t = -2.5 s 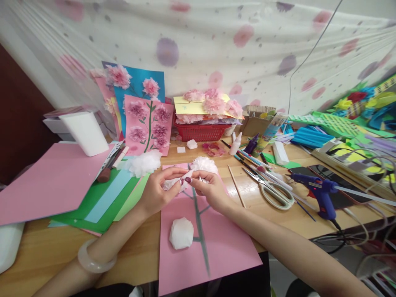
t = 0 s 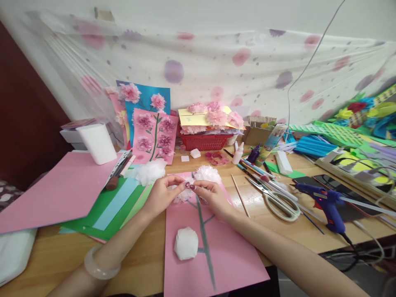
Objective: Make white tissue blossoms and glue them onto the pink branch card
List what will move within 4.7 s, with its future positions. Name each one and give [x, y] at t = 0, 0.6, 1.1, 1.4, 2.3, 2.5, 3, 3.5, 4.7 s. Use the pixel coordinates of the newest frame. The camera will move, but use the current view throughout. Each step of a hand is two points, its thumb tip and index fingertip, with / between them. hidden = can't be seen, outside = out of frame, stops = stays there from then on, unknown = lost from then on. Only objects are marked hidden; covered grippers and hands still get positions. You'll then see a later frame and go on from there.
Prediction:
left hand: [189, 184]/[187, 184] [174, 175]/[177, 170] [187, 185]/[184, 186] [188, 188]/[182, 189] [185, 186]/[191, 183] [184, 186]/[192, 184] [186, 188]/[192, 183] [185, 187]/[192, 185] [184, 187]/[191, 186]
right hand: [191, 186]/[190, 191] [191, 184]/[192, 191] [194, 184]/[200, 197] [195, 186]/[195, 195] [195, 186]/[190, 191] [194, 186]/[191, 191] [195, 186]/[189, 190] [195, 188]/[189, 191] [194, 188]/[190, 193]

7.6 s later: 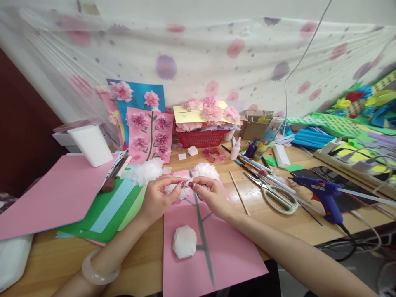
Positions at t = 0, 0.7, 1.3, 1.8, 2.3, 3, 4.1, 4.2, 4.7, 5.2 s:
left hand: [180, 184]/[186, 182] [182, 185]/[188, 182] [182, 184]/[188, 183] [182, 184]/[188, 183] [179, 185]/[184, 184] [184, 182]/[180, 173] [159, 169]/[163, 163] [174, 178]/[180, 172] [184, 184]/[186, 181] [174, 173]/[171, 173]

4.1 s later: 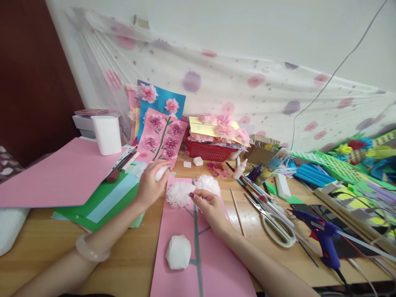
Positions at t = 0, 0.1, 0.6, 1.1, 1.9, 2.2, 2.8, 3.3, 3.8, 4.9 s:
small stack of white tissue squares: [194, 196] [193, 192] [193, 191] [197, 196] [195, 188] [194, 191] [194, 191] [191, 192] [197, 197] [204, 199]
left hand: [168, 171]/[173, 166] [181, 183]/[187, 178] [189, 191]/[191, 188] [182, 178]/[178, 178] [188, 189]/[189, 181] [188, 191]/[188, 190] [190, 193]/[186, 192] [186, 189]/[186, 188] [171, 170]/[169, 171] [191, 193]/[196, 187]
right hand: [190, 193]/[190, 199] [192, 192]/[191, 197] [193, 192]/[191, 196] [192, 193]/[191, 199] [196, 190]/[192, 194] [197, 190]/[199, 204] [195, 193]/[193, 198] [192, 194]/[192, 196] [191, 196]/[191, 197] [209, 178]/[192, 184]

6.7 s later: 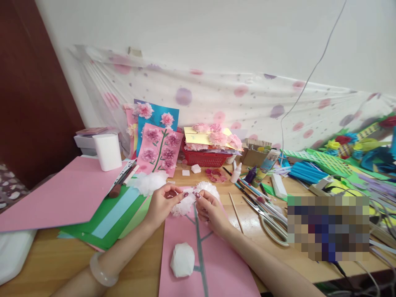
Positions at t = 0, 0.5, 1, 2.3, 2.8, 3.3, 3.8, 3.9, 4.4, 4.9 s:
small stack of white tissue squares: [198, 199] [192, 197] [192, 198] [193, 198] [192, 198] [193, 199] [191, 199] [191, 199] [191, 200] [190, 203]
left hand: [186, 194]/[182, 195] [188, 201]/[184, 203] [188, 196]/[189, 200] [187, 199]/[189, 200] [190, 201]/[183, 206] [190, 200]/[185, 196] [188, 200]/[184, 187] stops
right hand: [195, 195]/[199, 201] [194, 199]/[197, 203] [191, 200]/[192, 205] [196, 194]/[195, 204] [194, 199]/[200, 210] [193, 200]/[193, 206] [193, 202]/[193, 206] [193, 202]/[192, 206] [192, 202]/[191, 207] [192, 202]/[190, 204]

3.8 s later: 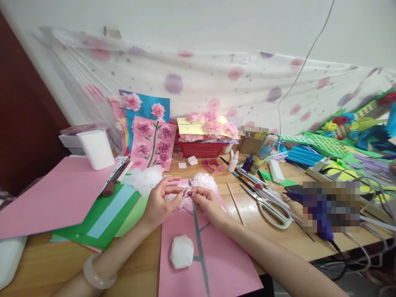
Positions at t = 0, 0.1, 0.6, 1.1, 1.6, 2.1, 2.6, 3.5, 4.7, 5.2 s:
small stack of white tissue squares: [187, 191] [187, 191] [187, 192] [187, 195] [190, 198] [190, 197] [191, 198] [201, 202] [196, 201] [194, 200]
left hand: [184, 193]/[180, 180] [184, 193]/[180, 180] [184, 193]/[180, 180] [181, 191]/[180, 181] [176, 183]/[174, 177] [174, 187]/[182, 187] [179, 186]/[180, 183] [157, 173]/[156, 168] [188, 202]/[184, 206] [189, 200]/[182, 204]
right hand: [190, 194]/[190, 198] [189, 194]/[189, 198] [189, 195]/[188, 199] [189, 194]/[187, 196] [188, 197]/[186, 199] [188, 197]/[186, 200] [185, 196]/[186, 201] [192, 185]/[186, 193] [190, 188]/[188, 188] [189, 196]/[187, 187]

